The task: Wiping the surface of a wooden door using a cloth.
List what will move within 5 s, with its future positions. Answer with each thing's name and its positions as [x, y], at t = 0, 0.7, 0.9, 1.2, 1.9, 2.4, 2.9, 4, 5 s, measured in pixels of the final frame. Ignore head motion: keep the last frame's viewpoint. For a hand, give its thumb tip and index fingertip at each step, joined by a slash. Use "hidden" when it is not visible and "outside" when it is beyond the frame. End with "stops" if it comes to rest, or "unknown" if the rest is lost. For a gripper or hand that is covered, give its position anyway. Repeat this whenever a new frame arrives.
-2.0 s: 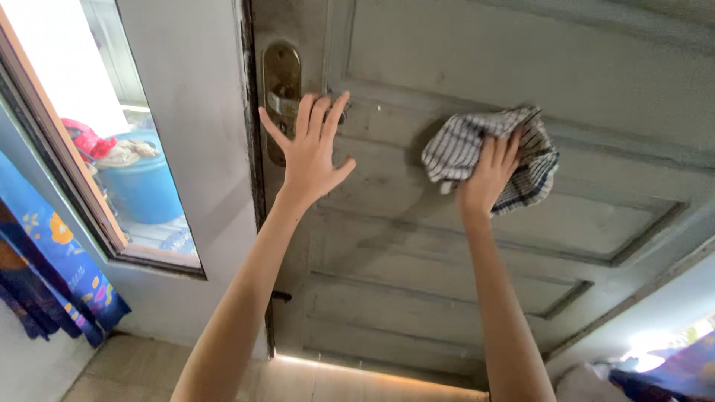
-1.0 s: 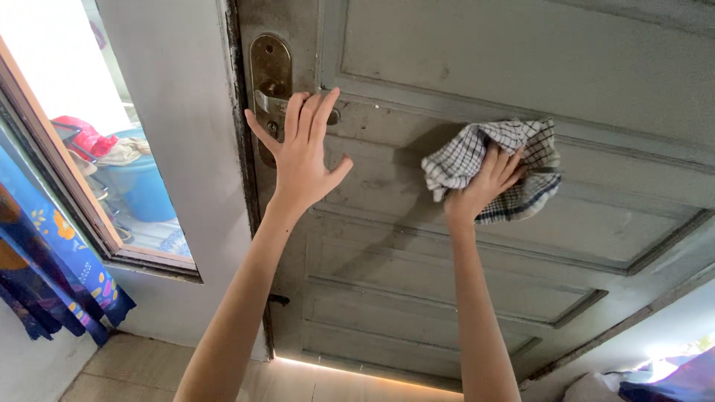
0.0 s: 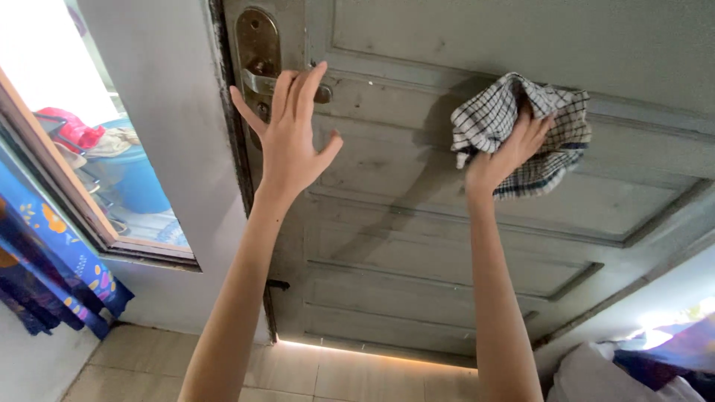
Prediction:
checkered cloth: [521, 133] [481, 144] [432, 148] [471, 151] [426, 157] [443, 137] [489, 92] [476, 156] [462, 124]
left hand: [338, 130]/[321, 69] [337, 135]/[318, 72] [337, 132]/[318, 70] [333, 135]/[315, 72] [334, 135]/[315, 72] [334, 136]/[316, 71] [333, 138]/[317, 71] [338, 136]/[314, 70] [411, 165]/[438, 117]
right hand: [494, 134]/[522, 105] [467, 156]/[489, 122] [430, 172]/[430, 141] [450, 158]/[471, 128] [418, 185]/[419, 150] [438, 142]/[448, 114] [465, 103]/[492, 61] [469, 176]/[461, 149] [441, 140]/[435, 119]

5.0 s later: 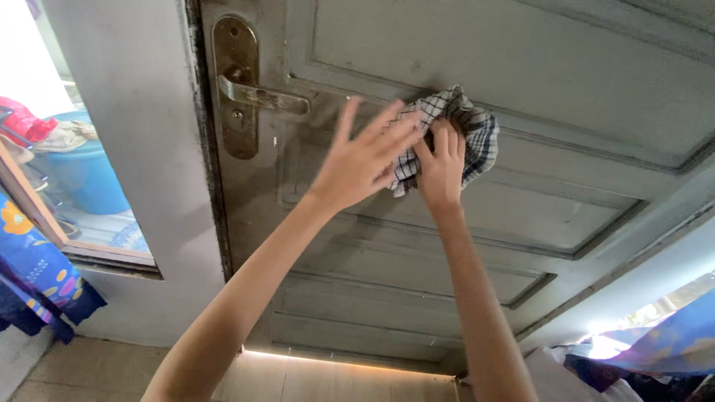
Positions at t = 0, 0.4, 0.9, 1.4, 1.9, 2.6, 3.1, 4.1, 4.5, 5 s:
checkered cloth: [445, 138] [440, 134] [448, 104] [458, 127] [449, 139] [431, 142] [438, 135] [448, 104] [415, 150] [442, 142]
left hand: [398, 174]/[425, 131] [426, 135]/[451, 113] [430, 69]/[453, 56] [416, 142]/[447, 144] [417, 144]/[441, 145] [411, 149]/[439, 154] [416, 149]/[451, 145] [431, 95]/[455, 83] [406, 166]/[427, 168] [430, 150]/[438, 147]
right hand: [424, 152]/[420, 132] [427, 124]/[445, 112] [429, 153]/[448, 126] [442, 175]/[484, 140] [441, 195]/[469, 185] [450, 186]/[465, 165] [455, 193]/[463, 184] [455, 200]/[461, 188] [449, 200]/[454, 190] [454, 194]/[461, 181]

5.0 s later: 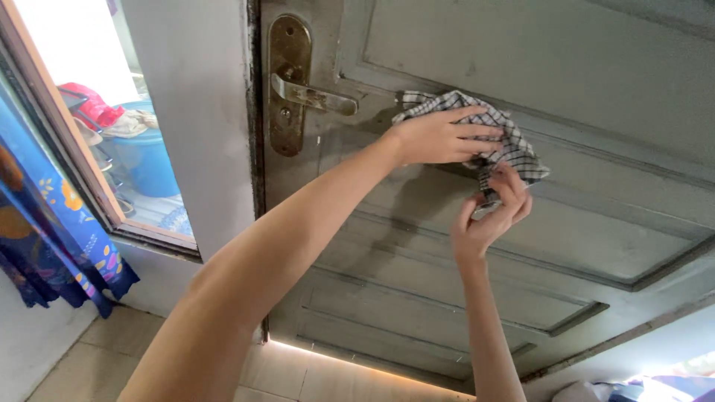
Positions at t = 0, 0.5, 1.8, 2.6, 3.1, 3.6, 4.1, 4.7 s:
checkered cloth: [475, 142] [495, 147] [466, 181] [495, 171] [516, 172] [510, 163] [503, 167] [509, 171]
left hand: [462, 151]/[471, 147] [485, 146]/[514, 128] [368, 117]/[374, 85] [363, 122]/[365, 77] [364, 122]/[363, 78] stops
right hand: [482, 196]/[491, 183] [469, 168]/[505, 159] [470, 193]/[469, 175] [491, 182]/[489, 155] [505, 185]/[511, 149] [498, 183]/[503, 146] [492, 180]/[499, 146] [497, 180]/[513, 147]

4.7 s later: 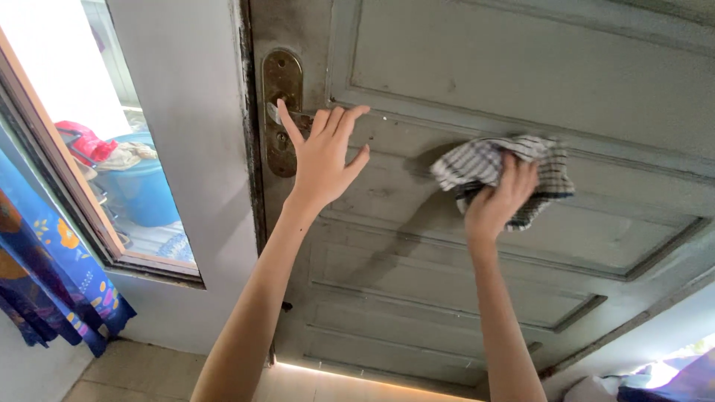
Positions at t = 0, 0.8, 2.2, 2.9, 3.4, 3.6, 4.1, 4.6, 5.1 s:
checkered cloth: [504, 178] [431, 177] [486, 177] [499, 149] [477, 179] [492, 178] [488, 174] [479, 179] [467, 182]
right hand: [494, 186]/[505, 155] [436, 189]/[426, 163] [480, 187]/[479, 158] [489, 161]/[481, 127] [469, 190]/[456, 170] [491, 183]/[492, 150] [492, 178]/[495, 148] [481, 188]/[485, 155] [468, 191]/[475, 160]

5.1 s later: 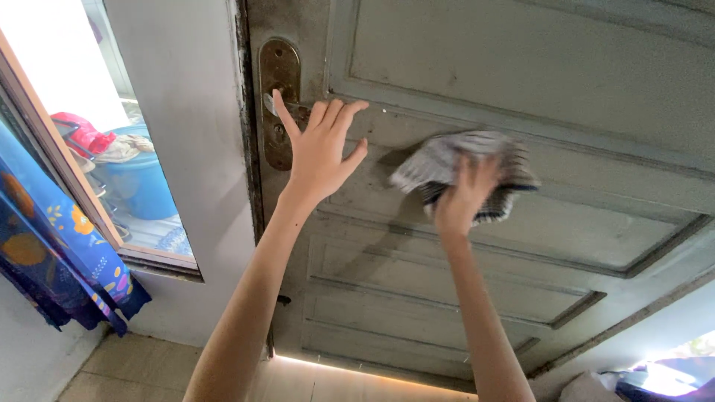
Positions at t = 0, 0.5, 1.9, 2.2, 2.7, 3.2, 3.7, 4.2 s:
checkered cloth: [466, 174] [470, 176] [466, 167] [444, 182] [451, 174] [478, 153] [442, 163] [439, 152]
right hand: [466, 184]/[474, 151] [471, 187]/[475, 153] [465, 181]/[453, 152] [451, 190]/[440, 160] [449, 184]/[446, 151] [479, 171]/[473, 139] [441, 184]/[438, 154] [436, 168]/[436, 130]

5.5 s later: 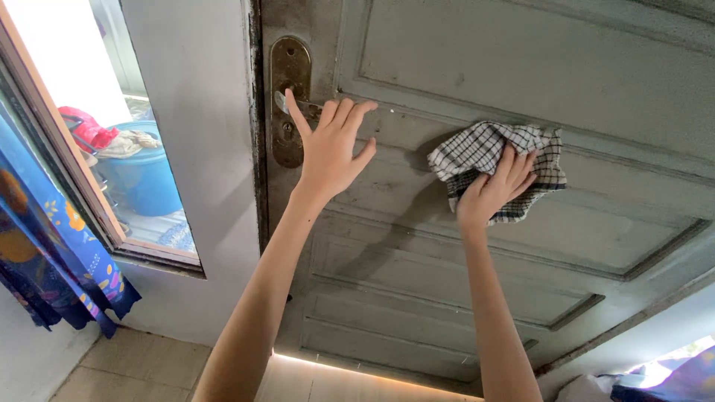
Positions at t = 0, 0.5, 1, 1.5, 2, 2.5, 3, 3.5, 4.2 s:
checkered cloth: [497, 168] [486, 165] [457, 166] [473, 160] [462, 161] [463, 167] [488, 174] [502, 175] [510, 172]
left hand: [373, 137]/[372, 108] [368, 137]/[369, 110] [372, 142]/[372, 114] [374, 134]/[376, 108] [377, 136]/[378, 106] [377, 153]/[379, 115] [368, 153]/[377, 120] stops
right hand: [492, 174]/[509, 144] [483, 178]/[492, 144] [461, 178]/[462, 144] [461, 169]/[475, 136] [448, 174]/[462, 141] [447, 174]/[464, 146] [481, 177]/[500, 148] [493, 184]/[509, 146] [498, 179]/[517, 145]

